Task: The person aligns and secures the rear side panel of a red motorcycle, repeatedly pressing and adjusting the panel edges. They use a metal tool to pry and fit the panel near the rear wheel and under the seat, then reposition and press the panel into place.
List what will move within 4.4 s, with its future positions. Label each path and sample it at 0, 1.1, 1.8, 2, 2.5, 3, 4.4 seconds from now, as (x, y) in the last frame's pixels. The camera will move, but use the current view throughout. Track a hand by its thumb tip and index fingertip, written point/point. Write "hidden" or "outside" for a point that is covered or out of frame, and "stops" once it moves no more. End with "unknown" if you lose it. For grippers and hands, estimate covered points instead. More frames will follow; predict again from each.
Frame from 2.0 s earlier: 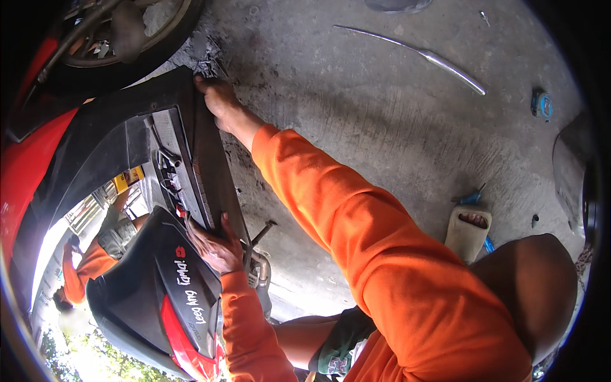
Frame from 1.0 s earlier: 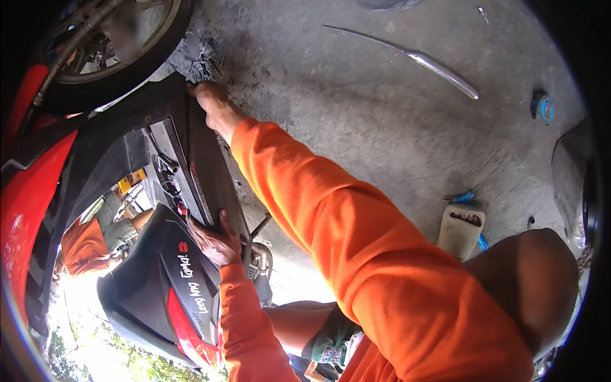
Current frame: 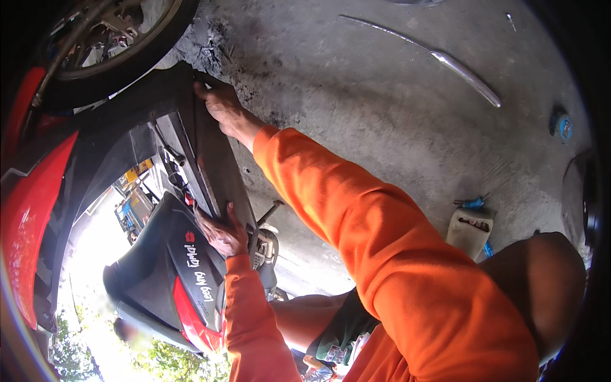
left hand: (230, 203)/(195, 205) (233, 205)/(196, 205) (236, 213)/(196, 205) (237, 210)/(198, 203) (215, 216)/(179, 206) (179, 69)/(189, 65) (199, 93)/(197, 90)
right hand: (193, 81)/(193, 74) (207, 81)/(210, 87) (201, 94)/(206, 103) (203, 92)/(211, 100) (197, 94)/(201, 98) (194, 87)/(195, 96) (195, 91)/(197, 103)

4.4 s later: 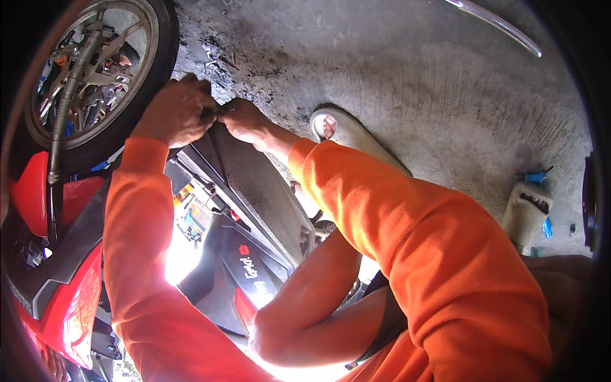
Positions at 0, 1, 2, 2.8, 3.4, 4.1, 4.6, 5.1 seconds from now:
left hand: (211, 114)/(208, 112) (199, 70)/(191, 48) (217, 122)/(183, 97) (213, 123)/(188, 104) (217, 123)/(187, 106) (218, 128)/(189, 101) (220, 130)/(190, 99) (229, 144)/(208, 119)
right hand: (209, 111)/(216, 120) (208, 112)/(214, 111) (210, 108)/(219, 117) (221, 99)/(215, 117) (208, 92)/(212, 105) (218, 107)/(209, 98) (224, 103)/(216, 98) (216, 102)/(210, 100)

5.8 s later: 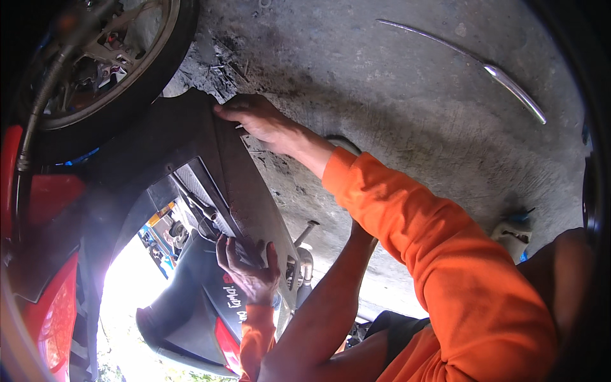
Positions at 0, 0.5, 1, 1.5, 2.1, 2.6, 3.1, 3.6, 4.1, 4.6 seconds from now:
right hand: (216, 110)/(218, 115) (215, 103)/(212, 112) (219, 104)/(214, 108) (215, 88)/(209, 99) (211, 91)/(207, 104) (214, 91)/(205, 103) (220, 95)/(215, 104) (230, 91)/(229, 98) (233, 91)/(234, 103) (232, 93)/(228, 100)

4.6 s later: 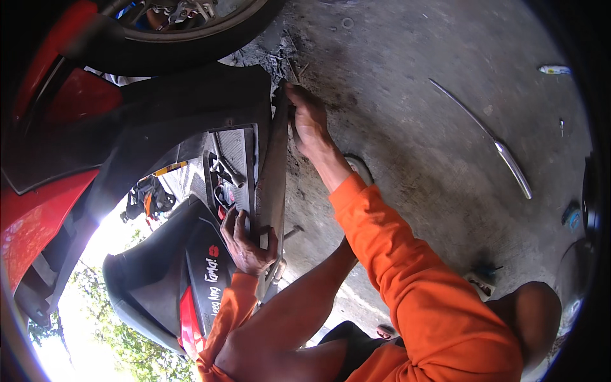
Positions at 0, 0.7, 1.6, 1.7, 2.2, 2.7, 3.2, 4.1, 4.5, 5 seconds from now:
right hand: (287, 86)/(279, 91) (296, 87)/(284, 89) (287, 84)/(273, 87) (286, 84)/(272, 88) (276, 86)/(264, 94) (293, 96)/(271, 111) (264, 120)/(256, 105) (280, 109)/(268, 100) (282, 98)/(265, 102) (279, 87)/(266, 101)

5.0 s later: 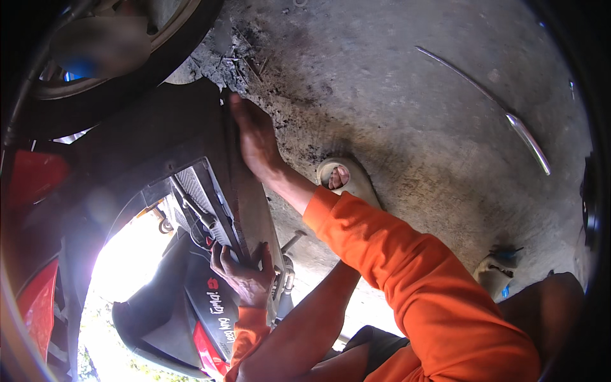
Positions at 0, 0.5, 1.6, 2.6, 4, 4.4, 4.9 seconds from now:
long black plastic side panel: (250, 196) (252, 198) (248, 196) (249, 213) (251, 218) (255, 217) (257, 212)
left hand: (263, 247)/(222, 244) (263, 248)/(222, 247) (261, 247)/(220, 247) (255, 218)/(205, 221) (234, 199)/(211, 209) (230, 197)/(210, 209) (248, 197)/(208, 210)
right hand: (235, 95)/(226, 114) (234, 91)/(225, 96) (208, 95)/(238, 130) (214, 94)/(223, 106) (220, 195)/(226, 108) (221, 191)/(228, 108) (196, 157)/(220, 91)

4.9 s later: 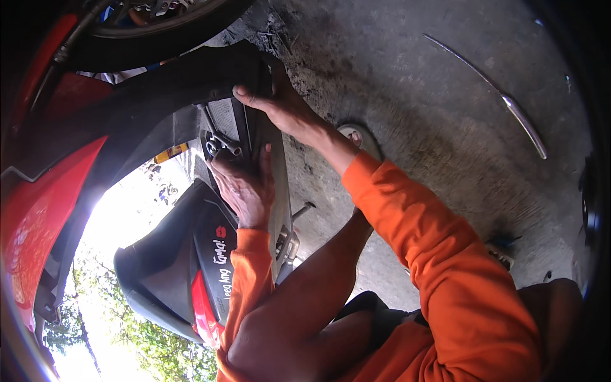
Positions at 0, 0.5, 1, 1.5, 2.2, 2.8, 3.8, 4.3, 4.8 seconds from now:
long black plastic side panel: (276, 158) (272, 159) (271, 154) (272, 152) (271, 154) (274, 154) (270, 149) (272, 153) (274, 145)
left hand: (269, 146)/(230, 154) (268, 145)/(234, 152) (270, 144)/(232, 152) (269, 141)/(231, 149) (255, 141)/(231, 148) (267, 139)/(229, 147) (262, 148)/(223, 149) (266, 148)/(219, 152) (279, 193)/(233, 187)
right hand: (233, 96)/(257, 54) (222, 83)/(234, 43) (212, 30)/(215, 27) (209, 55)/(215, 52) (237, 47)/(230, 61) (246, 45)/(233, 62) (234, 53)/(234, 68) (242, 49)/(252, 40) (249, 55)/(251, 66)

